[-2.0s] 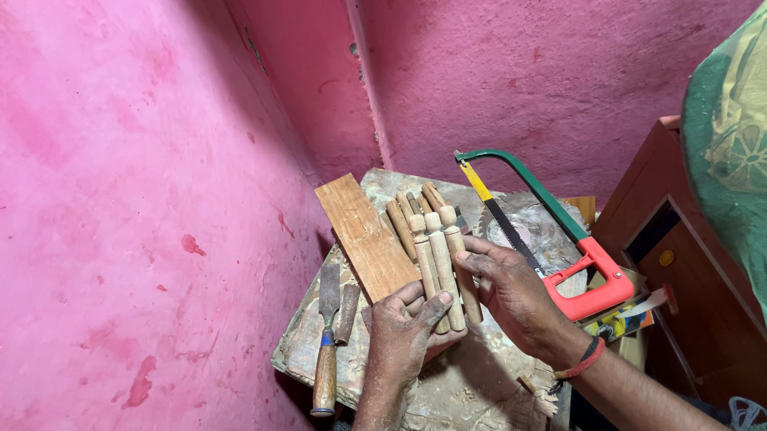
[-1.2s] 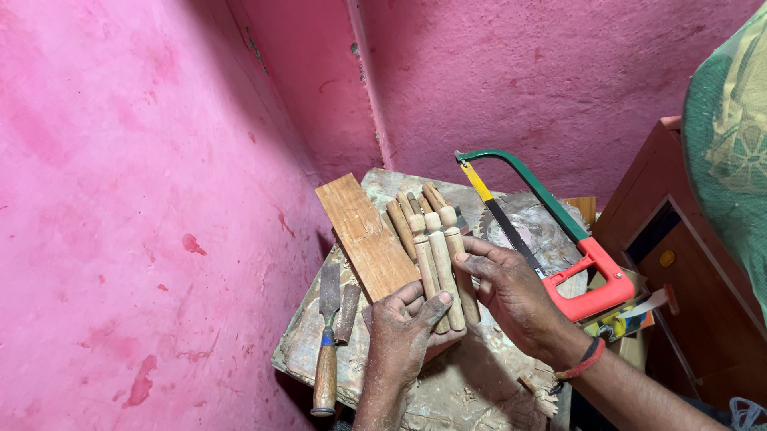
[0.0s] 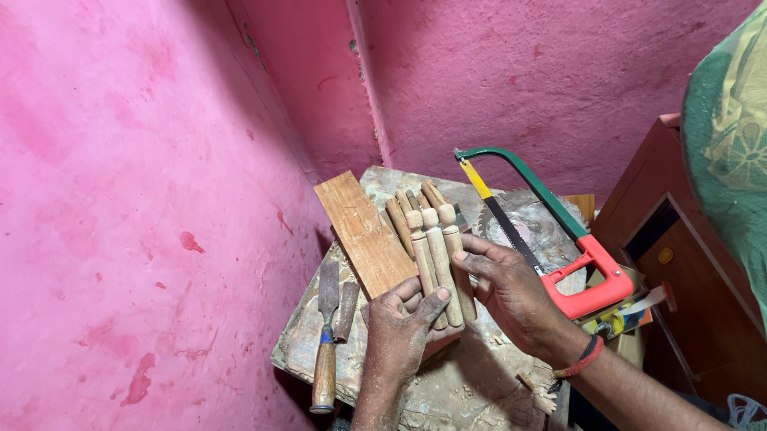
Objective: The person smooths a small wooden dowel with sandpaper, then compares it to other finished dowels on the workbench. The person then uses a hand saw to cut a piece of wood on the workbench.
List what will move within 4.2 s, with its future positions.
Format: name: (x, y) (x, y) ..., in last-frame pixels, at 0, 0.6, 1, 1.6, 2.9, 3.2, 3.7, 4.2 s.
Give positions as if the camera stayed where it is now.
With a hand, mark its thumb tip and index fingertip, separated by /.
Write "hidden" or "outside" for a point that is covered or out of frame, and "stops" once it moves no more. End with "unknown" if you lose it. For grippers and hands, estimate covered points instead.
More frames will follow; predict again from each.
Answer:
tan wooden dowel with knob: (458, 262) (458, 264) (459, 264) (487, 257) stops
right hand: (460, 254)/(439, 243) (461, 253)/(438, 244) (460, 254)/(437, 246) (491, 235)/(462, 237) (471, 238)/(474, 255) (472, 237)/(470, 253) (482, 235)/(459, 242) (488, 233)/(460, 241)

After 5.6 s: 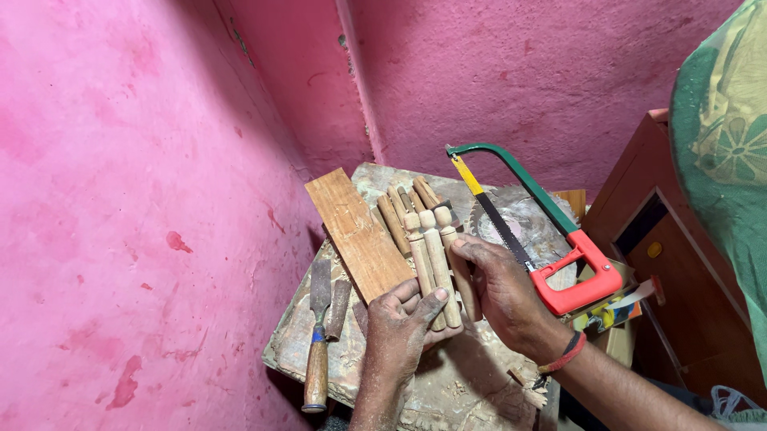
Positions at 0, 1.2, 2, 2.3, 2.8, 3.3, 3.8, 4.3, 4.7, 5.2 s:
pale wooden dowel with knob and grooved neck: (424, 269) (423, 270) (418, 267) (418, 266) (418, 266) (417, 267) (433, 288) (442, 291) (432, 282) (429, 282)
pale smooth wooden dowel with knob: (440, 268) (440, 268) (436, 267) (435, 265) (435, 265) (435, 266) (449, 290) (457, 296) (448, 285) (445, 284)
tan wooden dowel with knob: (458, 263) (457, 265) (462, 277) (457, 282) (458, 286) (471, 321) stops
left hand: (441, 292)/(441, 279) (441, 293)/(441, 279) (438, 293)/(437, 279) (437, 293)/(435, 276) (438, 292)/(435, 275) (437, 293)/(432, 275) (448, 310)/(443, 295) (455, 316)/(453, 305) (448, 307)/(449, 296) (444, 306)/(444, 295)
right hand: (460, 238)/(442, 249) (462, 241)/(437, 240) (459, 280)/(468, 272) (462, 289)/(471, 294) (461, 291)/(472, 292) (457, 292)/(467, 292) (447, 251)/(434, 227) (464, 224)/(444, 231) (452, 242)/(434, 238) (452, 247)/(433, 237)

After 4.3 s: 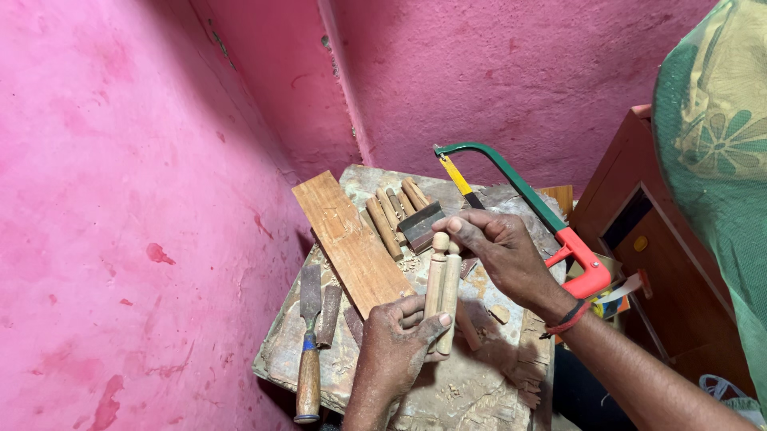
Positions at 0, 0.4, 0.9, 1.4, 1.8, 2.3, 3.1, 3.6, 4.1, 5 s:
pale wooden dowel with knob and grooved neck: (434, 292) (424, 283) (421, 283) (420, 283) (420, 283) (326, 290) (345, 330) (346, 328) (341, 311) (341, 311)
pale smooth wooden dowel with knob: (449, 296) (439, 285) (437, 284) (435, 284) (435, 284) (452, 253) (445, 255) (439, 264) (409, 280) (401, 302)
left hand: (448, 316)/(445, 304) (440, 307)/(442, 296) (436, 306)/(436, 296) (436, 306)/(433, 296) (436, 304)/(433, 294) (345, 309)/(336, 310) (355, 350)/(338, 347) (346, 348)/(334, 343) (416, 290)/(411, 272) (407, 312)/(397, 301)
right hand: (453, 224)/(434, 231) (442, 242)/(424, 238) (442, 247)/(423, 237) (444, 250)/(423, 242) (441, 253)/(426, 247) (469, 221)/(449, 219) (466, 222)/(453, 220) (456, 232)/(446, 232) (419, 269)/(410, 266) (570, 245)/(575, 245)

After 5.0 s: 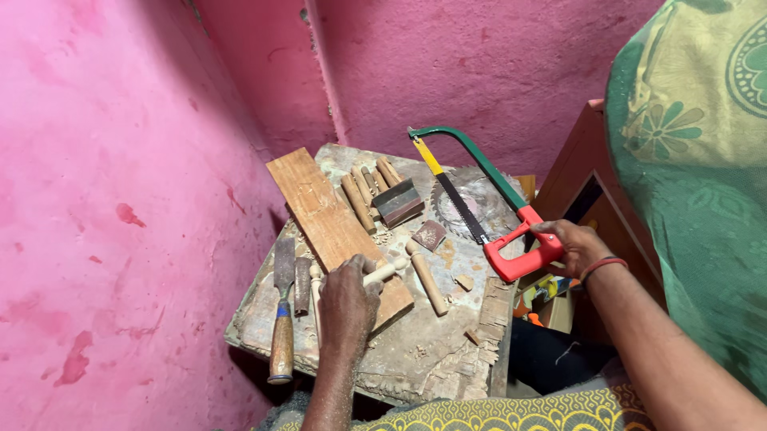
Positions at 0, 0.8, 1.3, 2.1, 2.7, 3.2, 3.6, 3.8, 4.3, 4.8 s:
pale smooth wooden dowel with knob: (375, 277) (373, 279) (371, 274) (365, 270) (370, 272) (371, 273) (372, 273) (373, 272) (368, 268) (352, 274)
green hacksaw with red handle: (505, 188) (516, 189) (496, 88) (392, 273) (398, 275) (390, 281) (384, 283) (398, 277) (432, 255) (400, 259)
left hand: (381, 286)/(371, 276) (376, 285)/(369, 271) (377, 280)/(365, 269) (369, 270)/(367, 264) (376, 269)/(363, 264) (375, 270)/(363, 268) (376, 270)/(363, 266) (375, 272)/(363, 266) (375, 269)/(366, 262) (363, 279)/(352, 263)
right hand: (534, 229)/(538, 231) (551, 216)/(550, 216) (540, 160)/(533, 167) (419, 387)/(436, 335) (432, 386)/(431, 343) (438, 391)/(426, 351) (440, 397)/(416, 358) (430, 392)/(424, 347) (459, 354)/(461, 314) (445, 343)/(441, 307)

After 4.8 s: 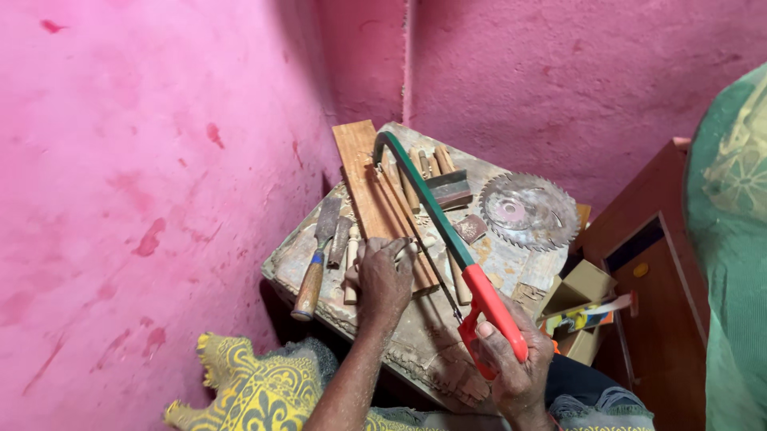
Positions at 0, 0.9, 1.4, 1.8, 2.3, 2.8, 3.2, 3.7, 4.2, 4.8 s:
green hacksaw with red handle: (447, 235) (445, 238) (443, 240) (434, 250) (420, 251) (429, 246) (435, 243) (429, 243) (426, 245) (423, 250)
left hand: (411, 259)/(402, 243) (415, 256)/(408, 249) (415, 259)/(409, 250) (416, 255)/(411, 247) (415, 259)/(409, 257) (409, 253)/(393, 250) (407, 252)/(399, 247) (399, 255)/(394, 251) stops
right hand: (486, 327)/(486, 293) (484, 329)/(485, 288) (483, 337)/(488, 293) (459, 347)/(470, 295) (445, 354)/(455, 296) (455, 348)/(468, 296) (463, 347)/(468, 294) (453, 348)/(464, 298) (454, 347)/(461, 301) (450, 350)/(459, 304)

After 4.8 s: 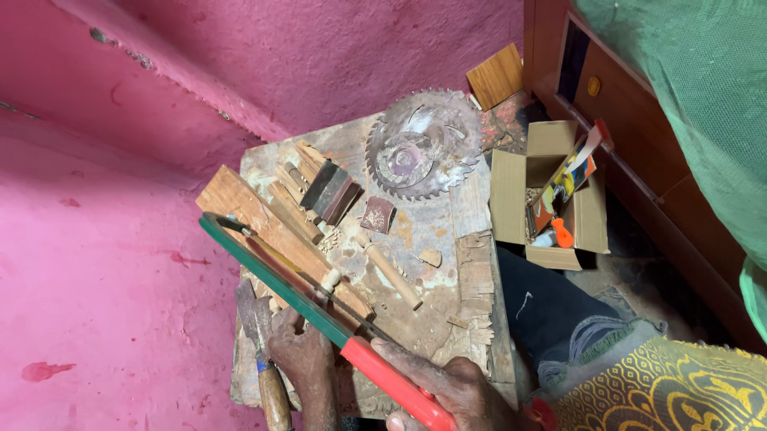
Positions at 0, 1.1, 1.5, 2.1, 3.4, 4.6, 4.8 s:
pale smooth wooden dowel with knob: (319, 297) (319, 291) (316, 291) (319, 293) (331, 291) (320, 277) (317, 274)
green hacksaw with red handle: (313, 314) (307, 305) (300, 304) (303, 303) (347, 275) (289, 274) (290, 281)
left hand: (317, 302)/(312, 303) (320, 303)/(311, 297) (319, 303)/(311, 299) (319, 305)/(312, 299) (339, 289)/(331, 284) (327, 271)/(316, 272) (324, 270)/(312, 269)
right hand: (394, 415)/(387, 342) (393, 402)/(386, 337) (387, 405)/(382, 337) (394, 403)/(384, 338) (416, 359)/(412, 309) (381, 343)/(367, 294) (382, 347)/(364, 294)

